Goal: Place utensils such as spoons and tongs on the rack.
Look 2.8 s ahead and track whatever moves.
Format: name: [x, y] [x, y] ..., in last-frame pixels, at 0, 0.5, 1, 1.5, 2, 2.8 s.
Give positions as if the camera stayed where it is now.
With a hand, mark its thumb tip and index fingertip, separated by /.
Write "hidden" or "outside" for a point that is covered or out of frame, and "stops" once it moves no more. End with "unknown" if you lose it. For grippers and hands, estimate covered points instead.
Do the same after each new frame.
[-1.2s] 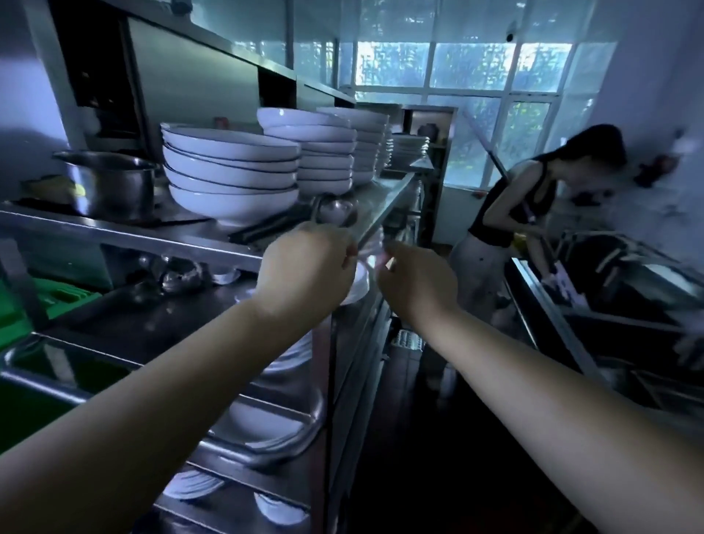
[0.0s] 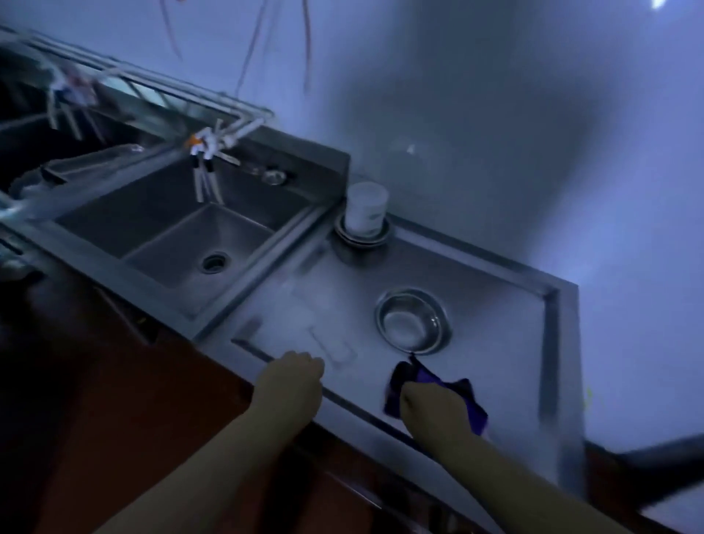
purple cloth with black trim: [437, 399] [437, 399] [431, 395] [455, 412] [491, 450] [531, 441]
left hand: [314, 386]/[312, 388] [389, 404]/[395, 399] [393, 404]/[403, 381] [416, 425]/[436, 399] [469, 416]/[474, 414] [488, 441]/[492, 429]
right hand: [405, 405]/[410, 415] [479, 431]/[482, 445] [457, 425]/[452, 413] [485, 425]/[476, 421] [539, 468]/[527, 459] [578, 457]/[569, 450]

